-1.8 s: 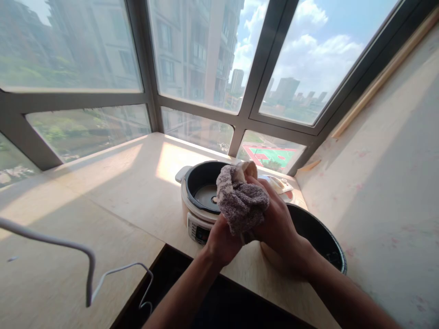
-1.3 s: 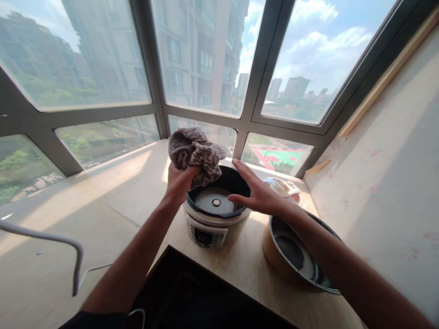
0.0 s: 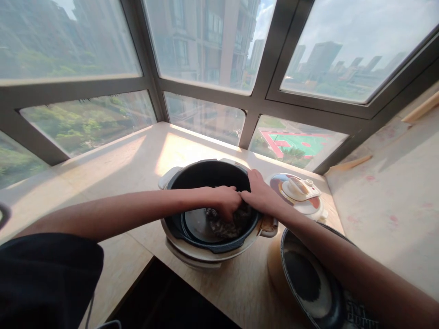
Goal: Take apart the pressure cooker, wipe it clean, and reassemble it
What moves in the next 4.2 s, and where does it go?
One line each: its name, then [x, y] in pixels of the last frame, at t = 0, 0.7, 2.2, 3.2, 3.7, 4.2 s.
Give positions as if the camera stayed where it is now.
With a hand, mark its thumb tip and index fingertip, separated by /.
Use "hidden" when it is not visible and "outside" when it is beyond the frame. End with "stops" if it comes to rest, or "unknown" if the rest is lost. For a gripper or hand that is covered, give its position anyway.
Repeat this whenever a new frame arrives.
gray-purple patterned cloth: [224, 220] [200, 219] [211, 219] [235, 183] [194, 169] [204, 200]
left hand: [226, 218]/[231, 213] [191, 214]/[201, 219] [189, 214]/[198, 213] [239, 185]/[233, 179] [187, 167]/[192, 157] [184, 205]/[193, 193]
right hand: [244, 192]/[241, 180] [242, 192]/[242, 181] [242, 191]/[241, 180] [251, 162]/[242, 174] [247, 167]/[245, 181] unknown

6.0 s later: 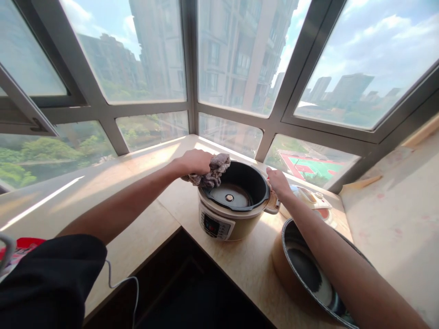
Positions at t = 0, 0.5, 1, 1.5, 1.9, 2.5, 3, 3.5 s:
gray-purple patterned cloth: [213, 171] [240, 185] [250, 191] [250, 181] [240, 183] [235, 200] [238, 199] [231, 178]
left hand: [208, 171]/[210, 164] [227, 194]/[229, 184] [271, 194]/[270, 186] [243, 180]/[245, 177] [236, 178]/[235, 180] [227, 203]/[229, 202] [249, 197]/[253, 193] [232, 175]/[230, 178]

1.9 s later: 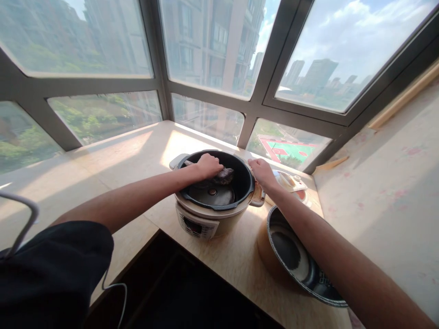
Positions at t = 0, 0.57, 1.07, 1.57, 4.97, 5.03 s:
gray-purple patterned cloth: [222, 175] [217, 195] [221, 193] [212, 171] [172, 218] [178, 220]
left hand: [217, 170]/[217, 172] [209, 199]/[211, 198] [233, 190]/[236, 184] [213, 167]/[211, 170] [172, 210]/[169, 208] [171, 214]/[170, 211]

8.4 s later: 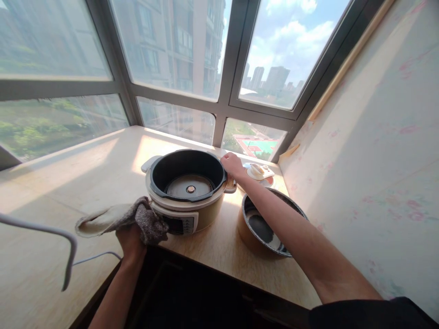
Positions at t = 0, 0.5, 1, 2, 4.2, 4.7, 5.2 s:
gray-purple patterned cloth: [136, 220] [140, 204] [144, 191] [189, 244] hidden hidden [202, 234]
pressure cooker body: [188, 191] [190, 191] [195, 191] [199, 188] [188, 183] [186, 185] [184, 188]
right hand: [223, 159]/[221, 161] [223, 160]/[221, 163] [223, 161]/[222, 163] [223, 162]/[223, 162] [221, 178]/[222, 179] unknown

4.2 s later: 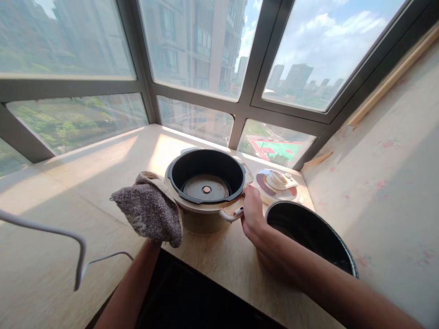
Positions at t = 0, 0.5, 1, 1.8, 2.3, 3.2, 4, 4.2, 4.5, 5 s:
gray-purple patterned cloth: hidden hidden [220, 253] [243, 245] [244, 243] [222, 252] [270, 239] [248, 251] [223, 252] [238, 215]
pressure cooker body: [206, 190] [204, 193] [202, 196] [202, 195] [202, 195] [202, 195] [202, 195] [201, 199] [201, 199] [195, 203]

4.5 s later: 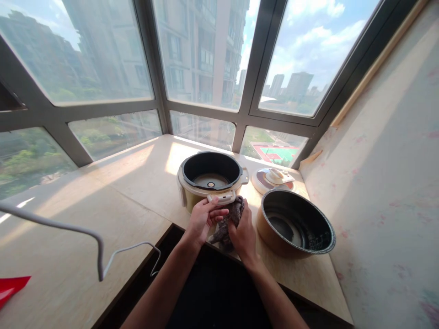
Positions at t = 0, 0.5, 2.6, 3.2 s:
gray-purple patterned cloth: [229, 223] [241, 200] [227, 196] [228, 194]
pressure cooker body: [211, 186] [207, 188] [196, 181] [198, 181]
left hand: [218, 198]/[221, 199] [197, 200]/[198, 205] [171, 170]/[173, 155] [170, 169]/[176, 157]
right hand: [234, 217]/[245, 198] [242, 197]/[251, 186] [229, 191]/[234, 184] [227, 189]/[231, 184]

